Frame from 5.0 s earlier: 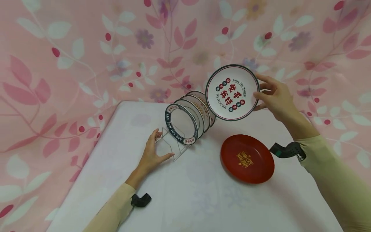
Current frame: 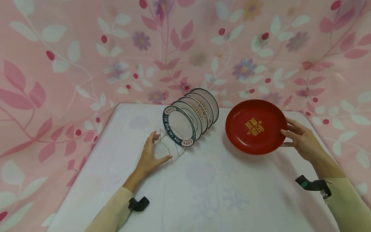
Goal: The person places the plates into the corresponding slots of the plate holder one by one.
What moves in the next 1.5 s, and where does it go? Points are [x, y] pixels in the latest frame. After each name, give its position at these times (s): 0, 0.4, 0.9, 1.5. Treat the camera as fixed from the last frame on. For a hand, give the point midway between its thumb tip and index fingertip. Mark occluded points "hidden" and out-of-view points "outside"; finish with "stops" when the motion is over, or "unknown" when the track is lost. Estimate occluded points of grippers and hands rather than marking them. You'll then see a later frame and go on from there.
red plate with gold characters: [256, 127] [245, 96] [227, 94] [213, 97]
right hand: [280, 122] [267, 88] [244, 83] [227, 91]

